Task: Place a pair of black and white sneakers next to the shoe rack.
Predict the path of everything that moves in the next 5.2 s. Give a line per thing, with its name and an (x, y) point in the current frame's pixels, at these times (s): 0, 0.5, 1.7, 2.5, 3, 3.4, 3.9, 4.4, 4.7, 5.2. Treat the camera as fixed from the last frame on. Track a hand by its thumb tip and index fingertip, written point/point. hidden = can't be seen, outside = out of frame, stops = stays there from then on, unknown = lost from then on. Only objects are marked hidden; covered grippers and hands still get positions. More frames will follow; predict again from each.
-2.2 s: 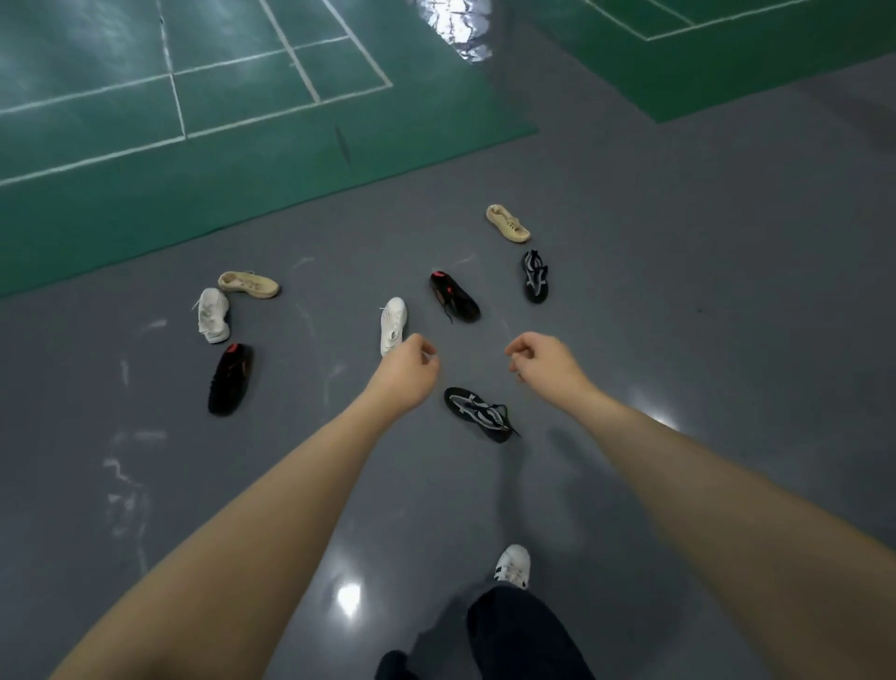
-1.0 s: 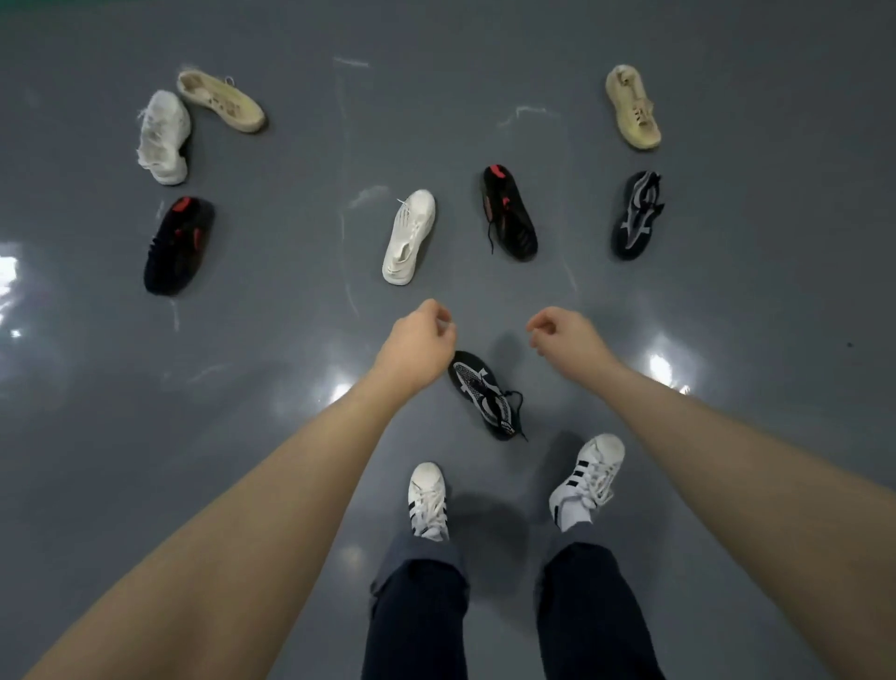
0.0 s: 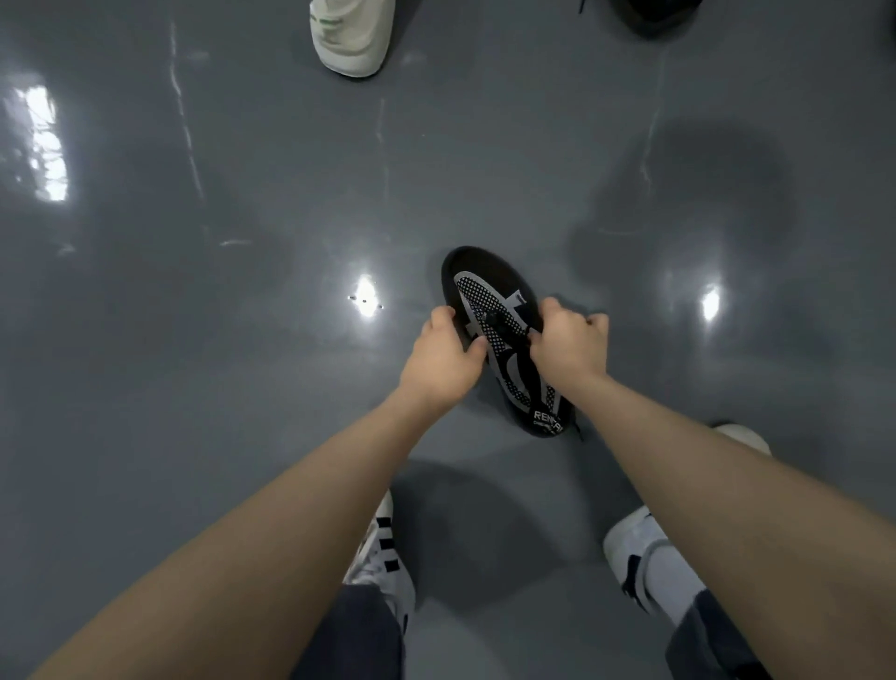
black and white mesh sneaker: (507, 341) (590, 205) hidden hidden outside outside outside hidden hidden hidden
black and white mesh sneaker: outside outside outside outside outside (863, 19) outside outside hidden hidden
left hand: (485, 332)/(451, 309) (594, 248)/(489, 144) unknown
right hand: (542, 324)/(544, 318) (651, 220)/(650, 209) unknown

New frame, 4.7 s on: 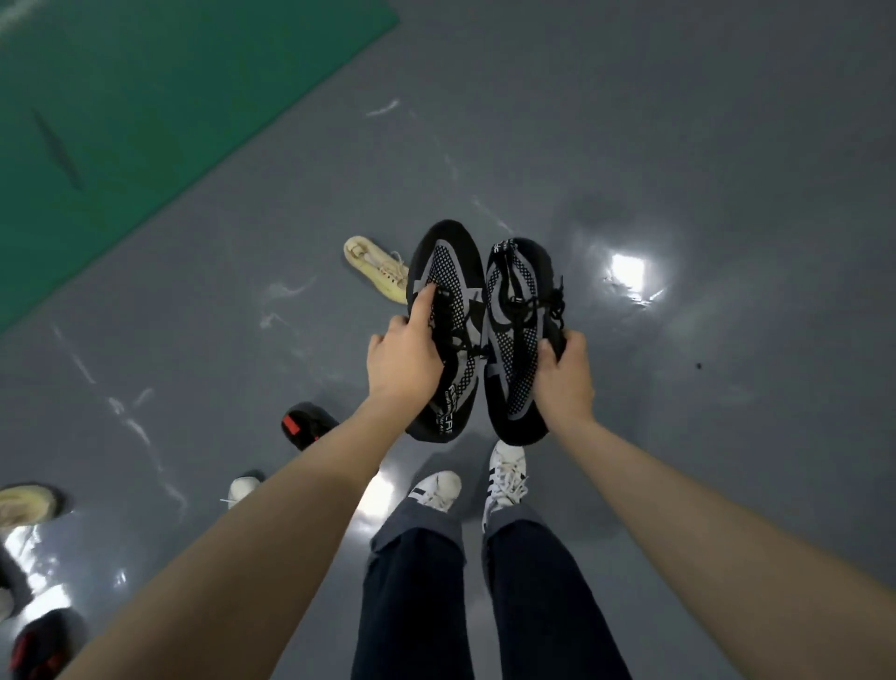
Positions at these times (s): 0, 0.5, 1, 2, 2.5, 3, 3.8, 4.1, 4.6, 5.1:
black and white mesh sneaker: (447, 328) (660, 488) hidden hidden hidden outside outside outside outside outside
black and white mesh sneaker: (519, 339) (703, 485) outside outside outside outside outside outside outside outside
left hand: (420, 332)/(424, 277) (586, 394)/(634, 332) outside unknown
right hand: (543, 337)/(544, 337) (751, 523)/(746, 512) outside unknown

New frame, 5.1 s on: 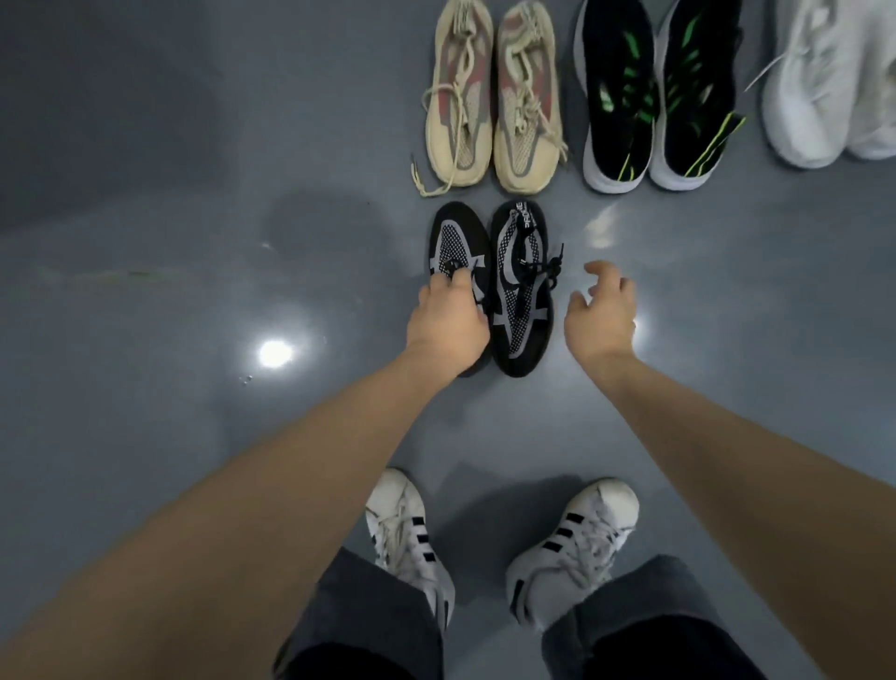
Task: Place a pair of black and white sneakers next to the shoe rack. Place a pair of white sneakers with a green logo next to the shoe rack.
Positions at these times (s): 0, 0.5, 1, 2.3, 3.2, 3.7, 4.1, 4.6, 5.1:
left hand: (473, 302)/(463, 267) (833, 56)/(761, 76) unknown
right hand: (579, 294)/(585, 267) outside unknown

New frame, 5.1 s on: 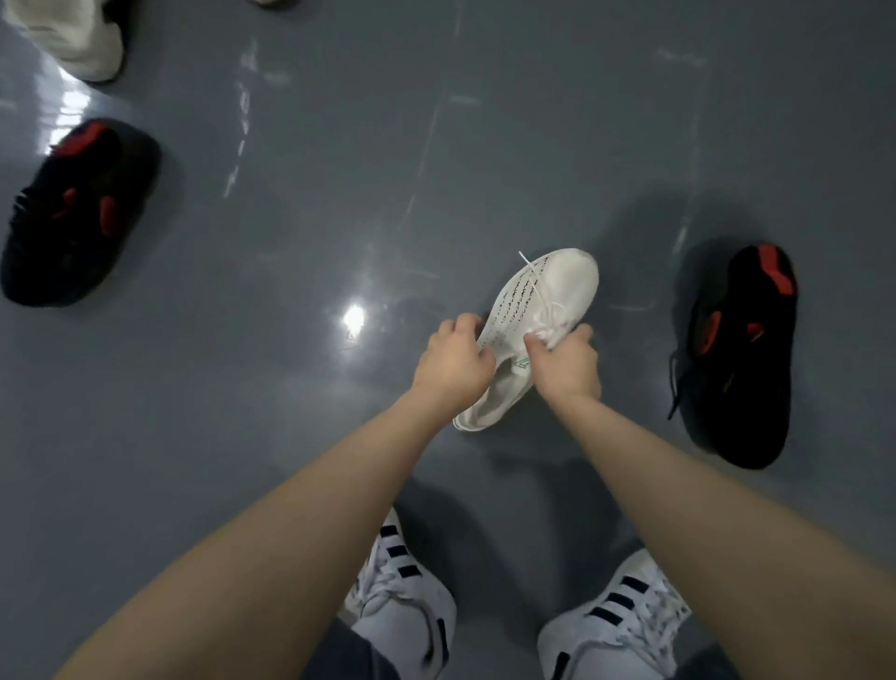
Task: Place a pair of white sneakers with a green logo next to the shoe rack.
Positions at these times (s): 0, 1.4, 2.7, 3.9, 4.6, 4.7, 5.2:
white sneaker with green logo: (525, 336) hidden outside outside outside outside hidden
white sneaker with green logo: (67, 31) (67, 31) (67, 31) outside outside outside hidden

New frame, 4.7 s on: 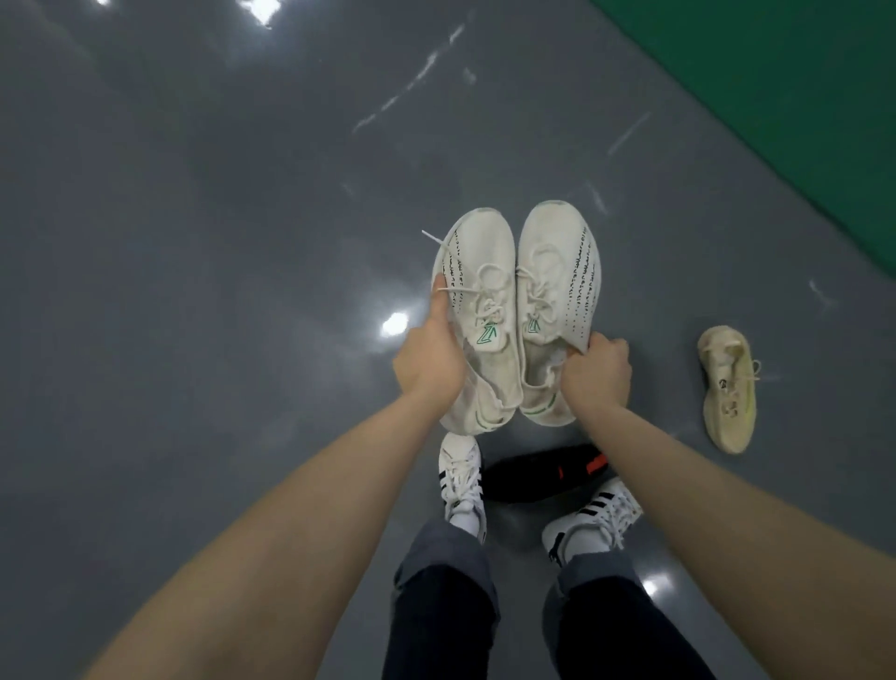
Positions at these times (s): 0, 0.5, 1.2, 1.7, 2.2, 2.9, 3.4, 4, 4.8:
white sneaker with green logo: (479, 320) (242, 444) outside outside outside outside outside outside outside
white sneaker with green logo: (557, 311) (315, 392) outside hidden hidden hidden outside outside outside
left hand: (443, 321)/(437, 270) (120, 538)/(82, 467) outside unknown
right hand: (583, 354)/(578, 351) (359, 443)/(370, 425) outside unknown

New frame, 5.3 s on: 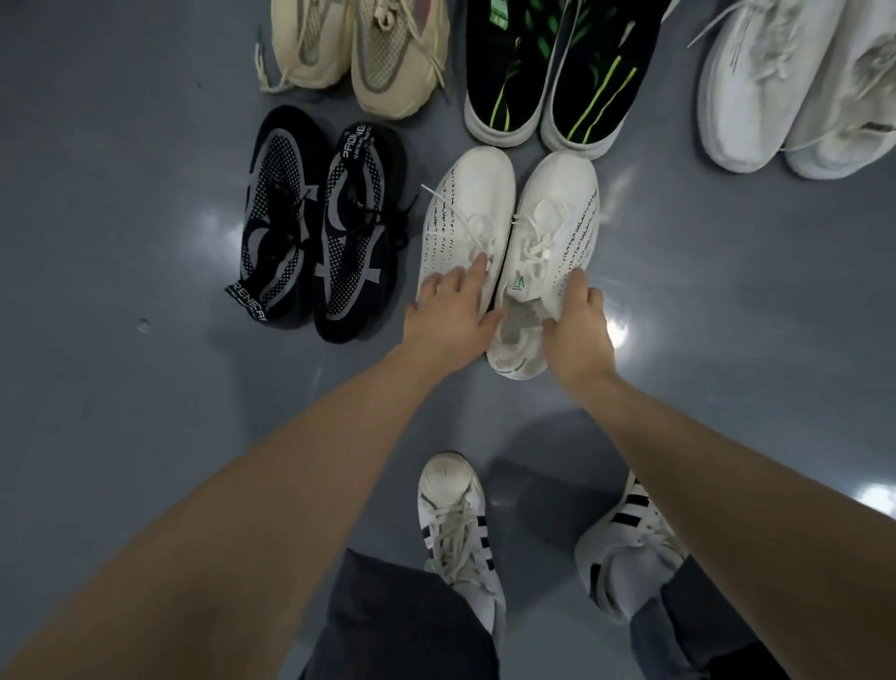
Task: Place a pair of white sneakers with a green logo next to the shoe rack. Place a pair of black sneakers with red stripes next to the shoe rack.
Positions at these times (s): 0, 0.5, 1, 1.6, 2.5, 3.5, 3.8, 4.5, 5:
white sneaker with green logo: (462, 250) (463, 223) (463, 223) (463, 223) hidden hidden hidden hidden hidden
white sneaker with green logo: (545, 262) (601, 432) (601, 432) (601, 432) hidden hidden hidden hidden hidden
left hand: (498, 305)/(476, 249) (503, 264)/(473, 214) unknown
right hand: (555, 321)/(575, 269) (637, 306)/(637, 257) unknown

